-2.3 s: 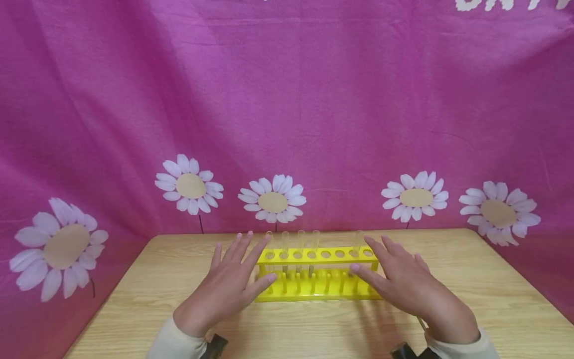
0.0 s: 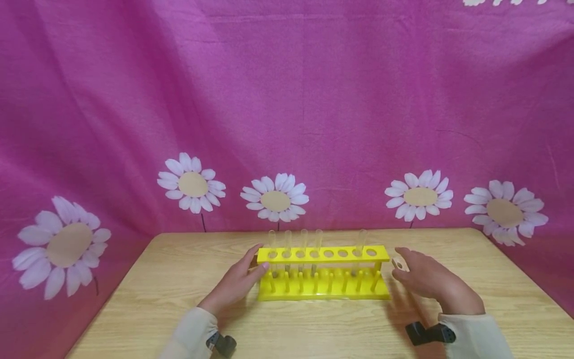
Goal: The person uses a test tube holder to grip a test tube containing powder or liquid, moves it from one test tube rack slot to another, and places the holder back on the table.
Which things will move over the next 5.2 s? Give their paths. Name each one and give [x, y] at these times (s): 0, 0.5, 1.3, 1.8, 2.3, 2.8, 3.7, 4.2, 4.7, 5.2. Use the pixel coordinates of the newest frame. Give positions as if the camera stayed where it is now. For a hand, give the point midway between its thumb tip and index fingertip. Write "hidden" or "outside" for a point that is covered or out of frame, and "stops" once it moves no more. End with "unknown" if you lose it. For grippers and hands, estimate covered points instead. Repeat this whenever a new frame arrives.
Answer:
right hand: [392, 258] [395, 261] [401, 266] [407, 277] [408, 283] [410, 283] [414, 281] [415, 282] [414, 281] [410, 274]

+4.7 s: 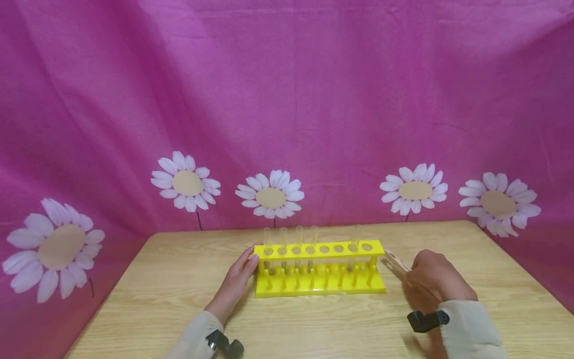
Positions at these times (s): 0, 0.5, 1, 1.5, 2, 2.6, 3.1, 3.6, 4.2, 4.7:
wooden test tube holder: [401, 267] [401, 262] [402, 246] [400, 237] [403, 231] [396, 227] [387, 227] [378, 231] [372, 235] [368, 243]
right hand: [409, 274] [405, 268] [403, 252] [400, 242] [398, 240] [392, 241] [384, 243] [378, 248] [374, 253] [372, 260]

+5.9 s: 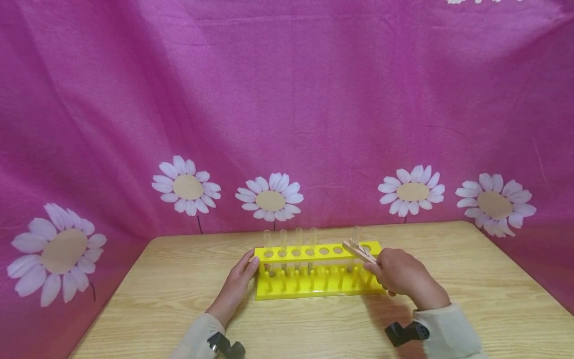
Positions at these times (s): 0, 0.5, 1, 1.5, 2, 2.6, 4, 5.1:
wooden test tube holder: [365, 255] [366, 256] [366, 255] [365, 254] [366, 250] [366, 247] [368, 234] [358, 233]
glass test tube: [353, 248] [353, 248] [353, 248] [354, 247] [355, 244] [354, 239] [356, 225] [348, 224]
right hand: [370, 271] [371, 272] [370, 272] [369, 270] [370, 266] [369, 262] [368, 249] [360, 249]

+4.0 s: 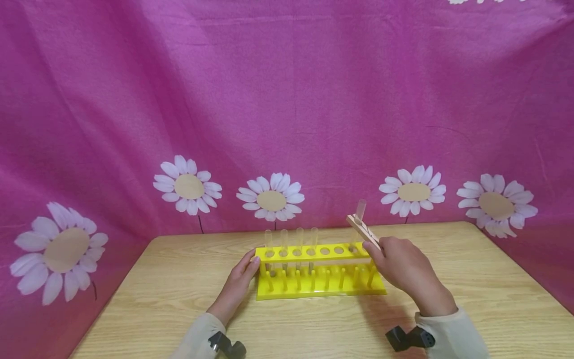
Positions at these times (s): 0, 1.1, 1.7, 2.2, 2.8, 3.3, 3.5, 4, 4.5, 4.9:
wooden test tube holder: [369, 234] [359, 233] [355, 237] [352, 239] [351, 245] [350, 248] stops
glass test tube: [357, 225] [349, 224] [344, 228] [343, 230] [341, 237] [339, 240] [339, 241] stops
right hand: [369, 249] [361, 249] [358, 254] [355, 256] [355, 259] [355, 261] [354, 262] stops

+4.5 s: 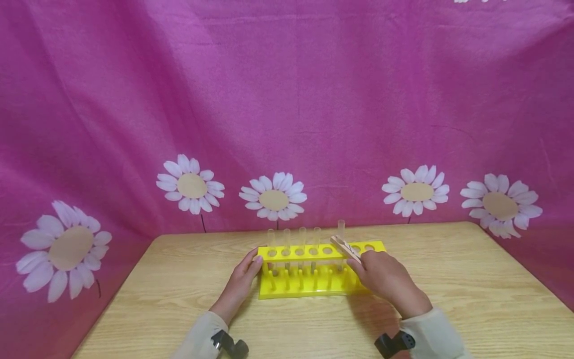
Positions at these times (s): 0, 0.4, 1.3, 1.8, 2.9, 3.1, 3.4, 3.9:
wooden test tube holder: [351, 251] [350, 252] [349, 251] [349, 251] [354, 247] [354, 246] [354, 242] [355, 237]
right hand: [354, 265] [355, 265] [356, 264] [356, 264] [358, 261] [359, 260] [359, 258] [361, 254]

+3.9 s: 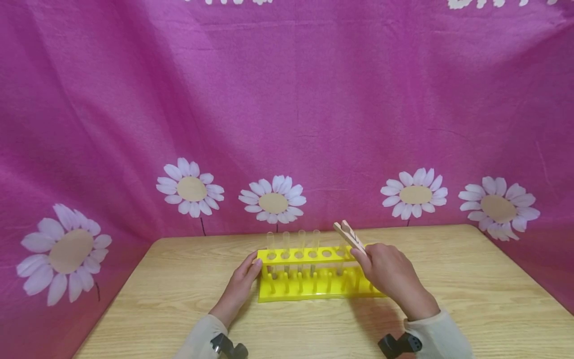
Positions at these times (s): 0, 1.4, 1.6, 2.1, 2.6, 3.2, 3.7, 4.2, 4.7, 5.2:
wooden test tube holder: [354, 239] [361, 234] [364, 232] [370, 232] [381, 230] [398, 220] [407, 226] [407, 233] [406, 240] [405, 245]
right hand: [360, 257] [362, 249] [365, 248] [369, 247] [378, 242] [402, 229] [409, 232] [410, 241] [408, 251] [408, 257]

